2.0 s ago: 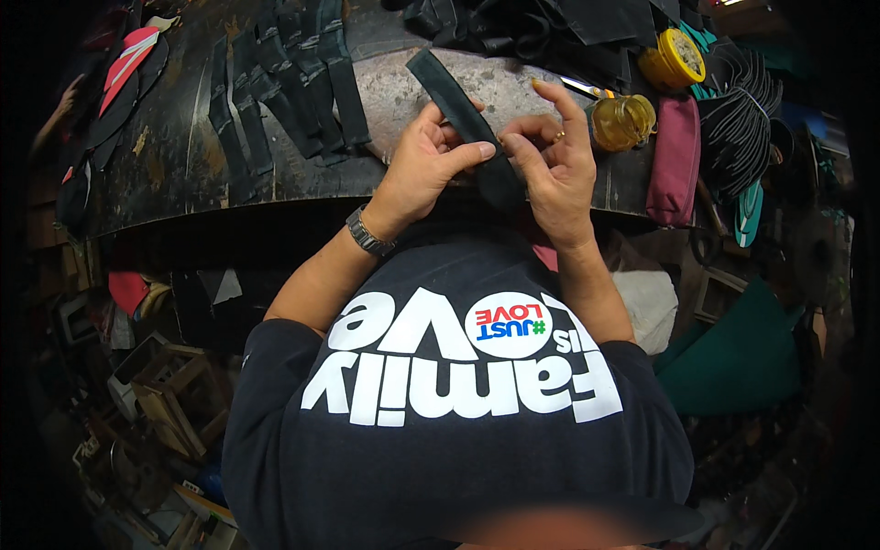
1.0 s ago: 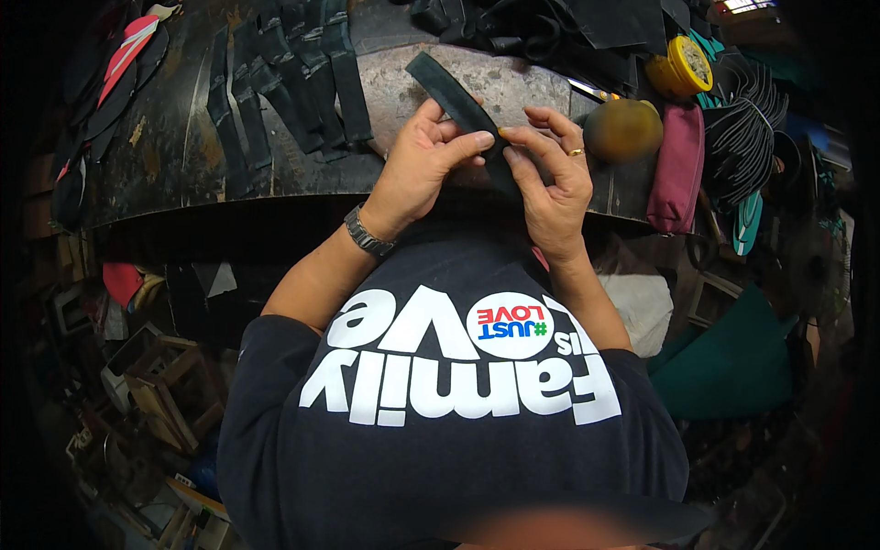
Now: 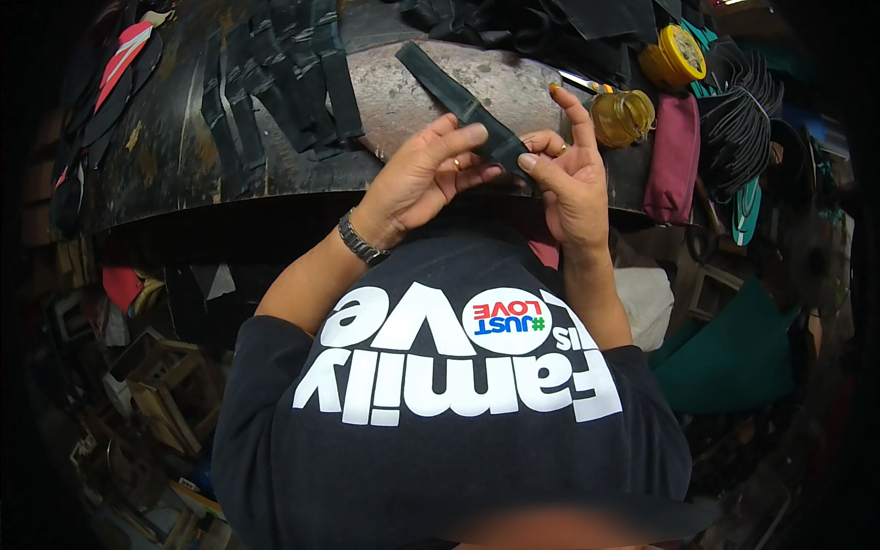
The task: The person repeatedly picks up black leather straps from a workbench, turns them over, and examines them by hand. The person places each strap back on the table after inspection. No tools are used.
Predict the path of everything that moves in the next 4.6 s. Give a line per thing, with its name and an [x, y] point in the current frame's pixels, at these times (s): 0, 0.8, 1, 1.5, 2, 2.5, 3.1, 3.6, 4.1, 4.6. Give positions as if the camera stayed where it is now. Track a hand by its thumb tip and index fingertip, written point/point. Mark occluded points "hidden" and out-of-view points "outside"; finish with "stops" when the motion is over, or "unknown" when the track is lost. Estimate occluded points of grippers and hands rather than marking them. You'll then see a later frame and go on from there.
black leather strap: [498, 140] [473, 131] [469, 131] [462, 124] [406, 100] hidden hidden hidden hidden hidden
black leather strap: hidden hidden hidden hidden hidden hidden [414, 13] [463, 104] [477, 101] [490, 142]
left hand: [473, 129]/[483, 111] [492, 151]/[479, 99] [489, 151]/[477, 97] [472, 141]/[469, 98] [403, 115]/[369, 53] [360, 29]/[358, 12] [418, 22]/[406, 10] [443, 85]/[469, 87] [420, 82]/[466, 69] [479, 150]/[498, 114]
right hand: [522, 160]/[551, 92] [516, 158]/[524, 131] [513, 156]/[514, 133] [512, 155]/[503, 134] [514, 168]/[496, 146] [662, 120]/[638, 110] [652, 114]/[652, 104] [598, 148]/[624, 103] [521, 147]/[542, 76] [512, 164]/[529, 63]

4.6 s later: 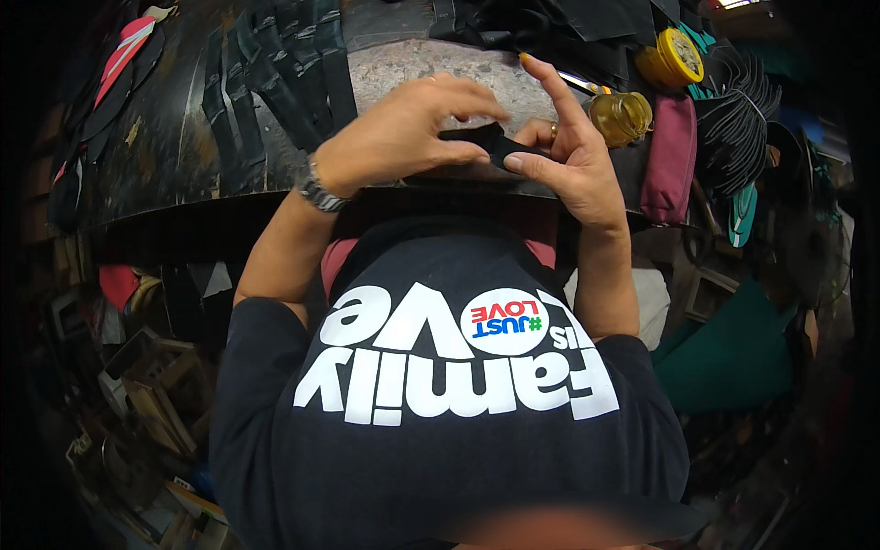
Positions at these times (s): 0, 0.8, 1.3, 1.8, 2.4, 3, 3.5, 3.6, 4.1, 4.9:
black leather strap: [490, 140] [479, 121] [483, 133] [488, 151] [482, 149] [476, 147] [473, 140] [468, 133] [469, 137] [460, 131]
left hand: [478, 148]/[498, 113] [469, 120]/[469, 102] [477, 141]/[475, 112] [482, 144]/[476, 90] [473, 134]/[465, 86] [455, 118]/[457, 92] [439, 105]/[437, 78] [428, 96]/[429, 73] [463, 133]/[469, 111] [474, 146]/[462, 93]
right hand: [511, 162]/[529, 63] [503, 142]/[532, 69] [499, 136]/[524, 64] [505, 130]/[537, 73] [498, 149]/[498, 124] [490, 148]/[485, 124] [503, 172]/[512, 107] [498, 168]/[526, 87] [502, 162]/[525, 86] [498, 153]/[500, 131]

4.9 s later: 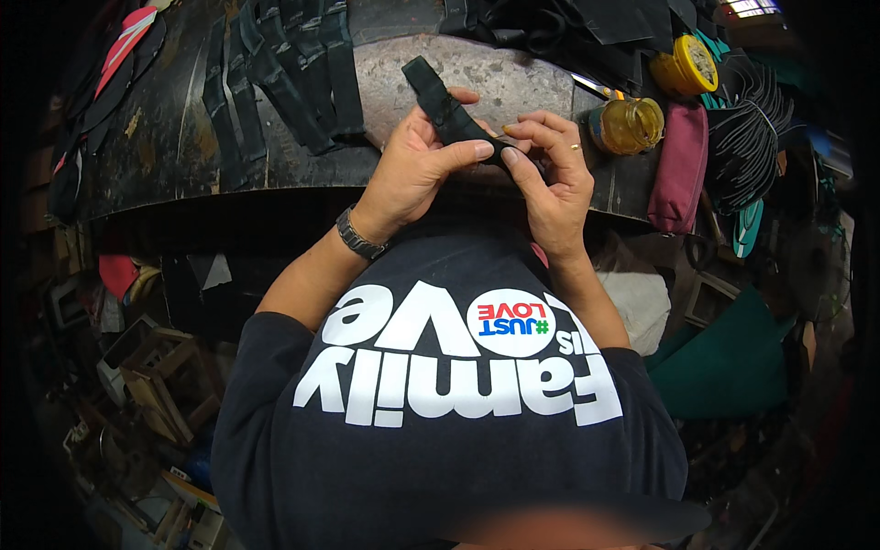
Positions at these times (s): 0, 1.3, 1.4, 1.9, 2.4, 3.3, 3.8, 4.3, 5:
black leather strap: [469, 132] [318, 88] [251, 63] hidden hidden hidden hidden hidden hidden
black leather strap: hidden hidden hidden hidden [453, 14] [449, 18] [490, 132] [498, 129] [506, 145]
left hand: [483, 149]/[472, 93] [337, 118]/[308, 25] [266, 86]/[259, 30] [435, 60]/[438, 33] [467, 26]/[454, 6] [445, 43]/[440, 24] [463, 132]/[473, 115] [494, 157]/[511, 132] [488, 137]/[490, 112]
right hand: [507, 157]/[510, 134] [531, 166]/[526, 122] [532, 171]/[530, 125] [636, 114]/[641, 114] [660, 165]/[664, 141] [538, 160]/[579, 93] [519, 145]/[534, 69] [529, 145]/[561, 67] [508, 143]/[550, 66]

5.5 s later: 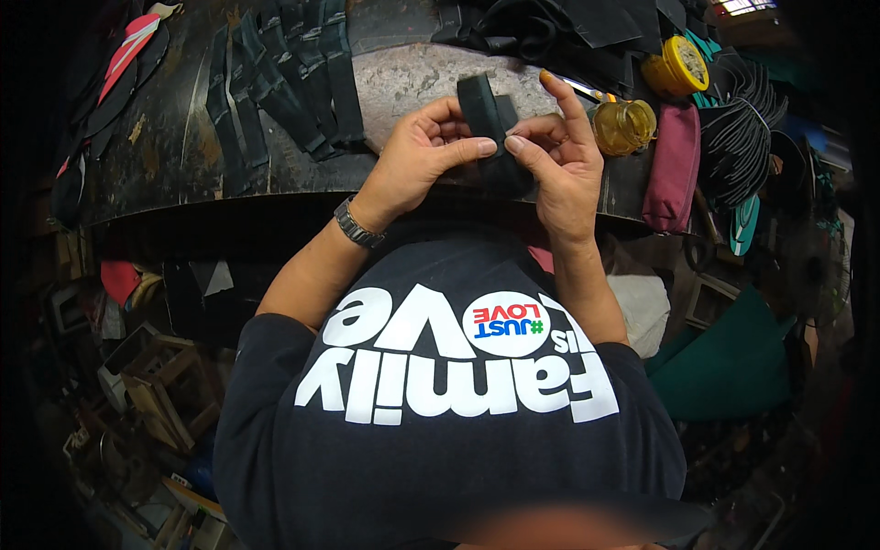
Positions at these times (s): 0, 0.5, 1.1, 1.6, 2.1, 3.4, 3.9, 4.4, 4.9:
black leather strap: [500, 165] [500, 165] [495, 163] [496, 162] [498, 149] [473, 123] [474, 126] [470, 124] [467, 122]
left hand: [486, 146]/[489, 119] [483, 138]/[477, 91] [481, 137]/[475, 92] [468, 128]/[468, 99] [443, 109]/[448, 86] [487, 147]/[485, 99] [491, 152]/[479, 98] [487, 150]/[479, 101] [486, 147]/[476, 105]
right hand: [509, 145]/[543, 77] [529, 139]/[555, 98] [499, 149]/[505, 123] [495, 149]/[495, 129] [514, 174]/[556, 85] [507, 164]/[550, 93] [515, 149]/[557, 87] [527, 147]/[571, 97] [503, 161]/[510, 138]

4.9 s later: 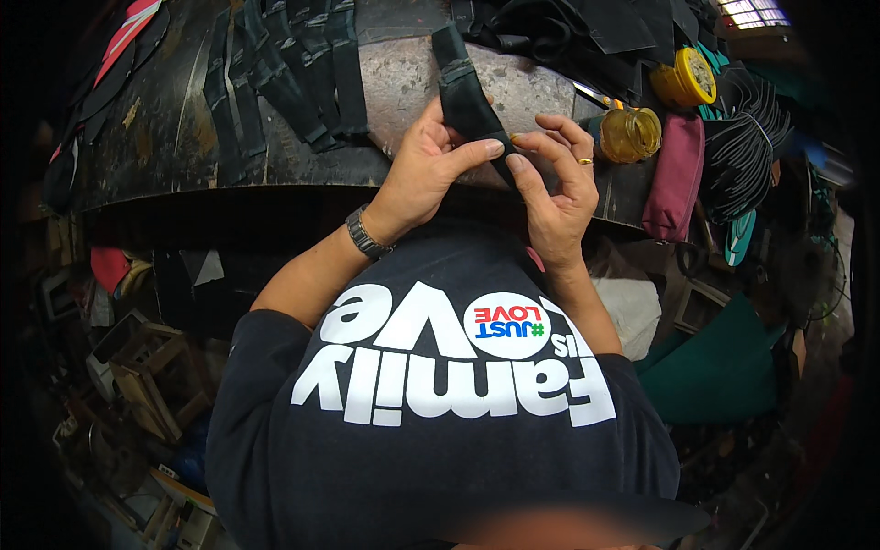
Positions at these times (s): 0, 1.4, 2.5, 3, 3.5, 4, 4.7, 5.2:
black leather strap: [476, 121] [428, 90] hidden hidden hidden hidden hidden hidden
black leather strap: hidden hidden outside [501, 134] [501, 132] [499, 132] [489, 149] [495, 151]
left hand: [494, 147]/[486, 104] [426, 111]/[403, 46] outside [489, 169]/[505, 158] [482, 138]/[483, 143] [494, 152]/[489, 143] [494, 159]/[497, 115] [492, 140]/[486, 95]
right hand: [510, 162]/[518, 140] [508, 176]/[469, 162] [660, 155]/[648, 142] [544, 141]/[572, 93] [534, 176]/[566, 95] [509, 155]/[557, 81] [510, 152]/[538, 93] [563, 137]/[605, 99]

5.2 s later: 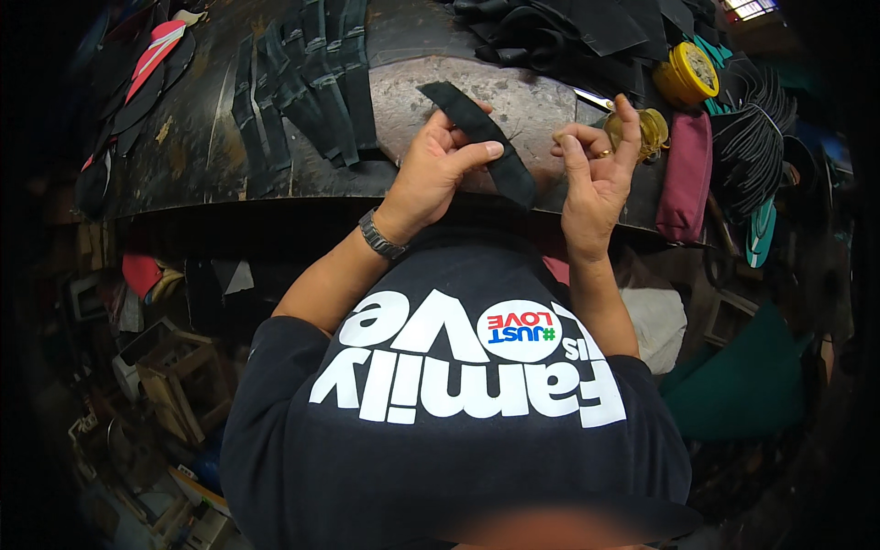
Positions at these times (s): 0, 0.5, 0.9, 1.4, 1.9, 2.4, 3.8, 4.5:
black leather strap: [500, 159] [500, 160] [500, 152] [492, 145] [472, 131] [481, 134] [503, 138] [500, 133]
left hand: [496, 148]/[489, 107] [494, 150]/[487, 110] [478, 140]/[480, 109] [466, 137]/[473, 107] [426, 104]/[441, 82] [486, 157]/[486, 122] [510, 163]/[501, 112] [501, 149]/[501, 115]
right hand: [563, 141]/[600, 99] [512, 162]/[516, 136] [518, 158]/[513, 135] [515, 165]/[481, 153] [516, 187]/[531, 108] [526, 174]/[556, 108] [531, 173]/[537, 154] [532, 168]/[531, 146]

